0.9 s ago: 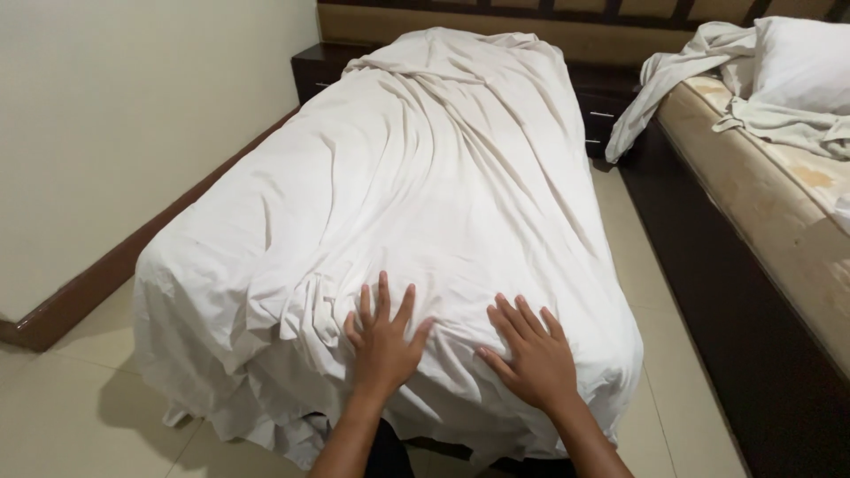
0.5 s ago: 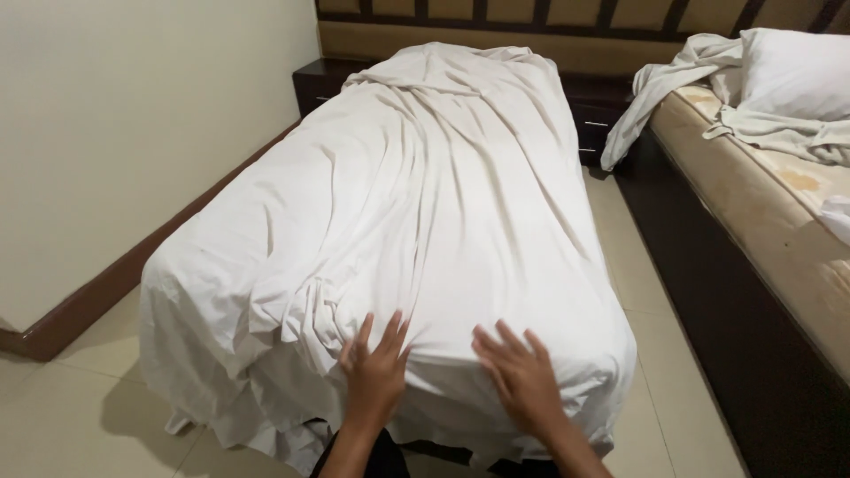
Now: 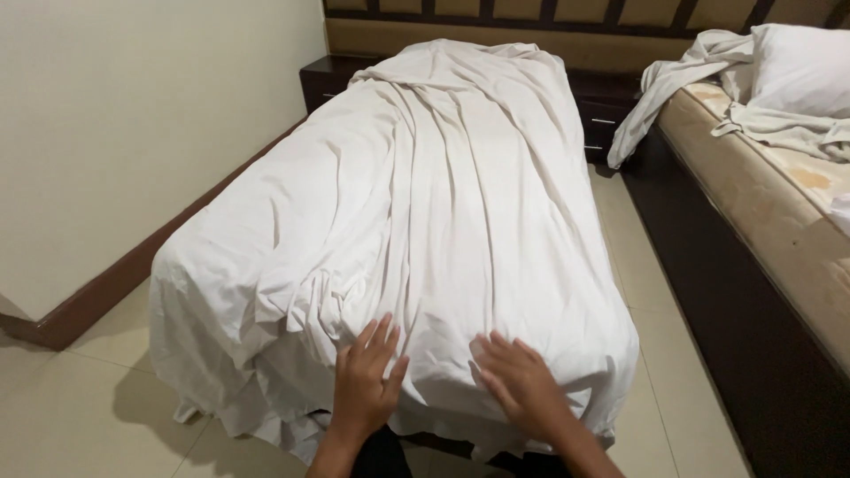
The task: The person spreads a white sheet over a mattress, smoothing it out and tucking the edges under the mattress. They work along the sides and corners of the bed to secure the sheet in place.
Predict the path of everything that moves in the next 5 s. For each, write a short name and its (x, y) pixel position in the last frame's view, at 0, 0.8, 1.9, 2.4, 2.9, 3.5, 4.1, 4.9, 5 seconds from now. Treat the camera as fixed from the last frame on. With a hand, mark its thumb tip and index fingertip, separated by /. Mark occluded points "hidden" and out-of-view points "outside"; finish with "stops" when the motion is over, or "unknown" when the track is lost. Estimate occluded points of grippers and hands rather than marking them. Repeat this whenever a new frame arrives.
white bed sheet: (425, 228) (418, 213) (406, 219) (399, 214) (395, 212) (415, 214) (418, 206) (417, 214) (418, 215)
left hand: (405, 360)/(398, 333) (480, 342)/(469, 301) (477, 348)/(477, 315) (461, 334)/(467, 329) (443, 359)/(440, 353) (302, 293)/(280, 277) (216, 314)/(209, 304) (264, 313)/(266, 293) (239, 315)/(231, 295)
right hand: (483, 377)/(471, 358) (522, 337)/(528, 302) (525, 329)/(518, 305) (522, 336)/(514, 319) (512, 361)/(505, 341) (356, 319)/(365, 276) (328, 325)/(334, 279) stops

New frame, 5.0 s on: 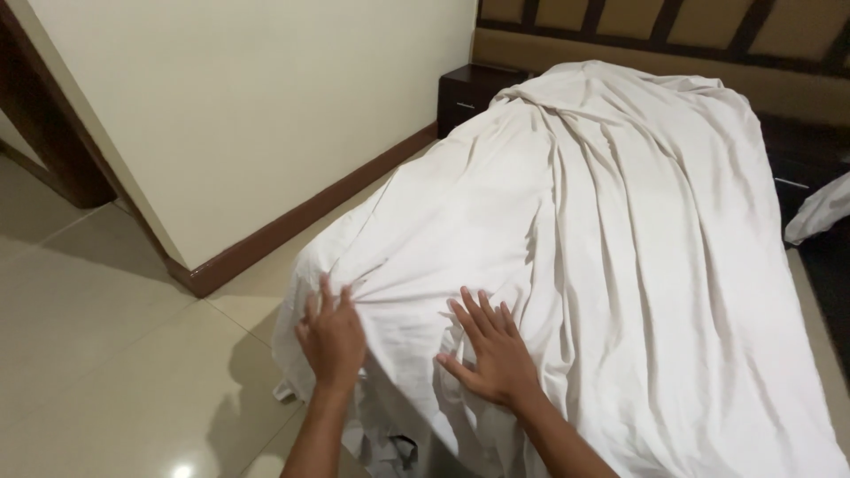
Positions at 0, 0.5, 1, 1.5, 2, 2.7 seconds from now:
left hand: (355, 310)/(351, 287) (437, 333)/(416, 287) (366, 345)/(371, 312) (447, 328)/(432, 290) (402, 345)/(404, 323) (419, 356)/(410, 319)

